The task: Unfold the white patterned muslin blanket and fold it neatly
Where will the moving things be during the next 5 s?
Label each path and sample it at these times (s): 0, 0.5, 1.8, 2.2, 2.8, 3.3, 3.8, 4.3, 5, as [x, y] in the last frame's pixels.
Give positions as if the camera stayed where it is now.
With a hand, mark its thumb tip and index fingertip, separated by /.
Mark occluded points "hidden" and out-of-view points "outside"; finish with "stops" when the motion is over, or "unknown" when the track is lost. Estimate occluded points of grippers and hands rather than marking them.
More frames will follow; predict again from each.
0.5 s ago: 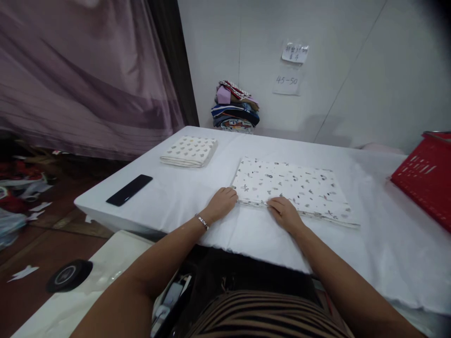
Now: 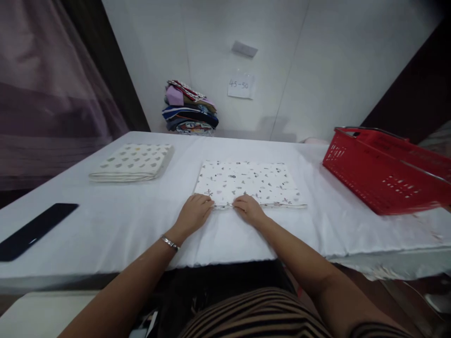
left hand: [211, 207]/[213, 206] [213, 207]/[216, 207] [212, 207]/[216, 207] [212, 208]/[216, 208] [213, 211]/[217, 212] [216, 209]/[218, 209] [232, 205]/[233, 207] stops
right hand: [234, 207]/[231, 207] [254, 207]/[248, 204] [301, 197]/[305, 204] [299, 202]/[307, 208] [303, 199]/[307, 201] [293, 199]/[291, 199] [249, 204]/[246, 205] stops

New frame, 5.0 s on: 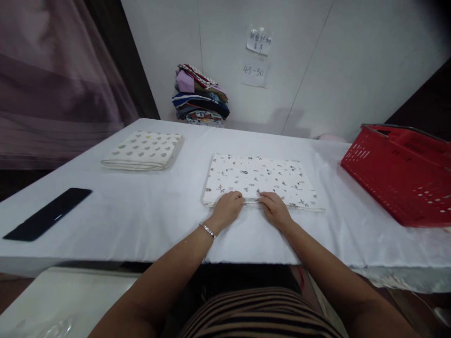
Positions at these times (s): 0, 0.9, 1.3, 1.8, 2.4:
right hand: [263, 203]/[257, 201] [264, 204]/[258, 203] [264, 204]/[258, 202] [263, 206]/[256, 204] [274, 207]/[268, 203]

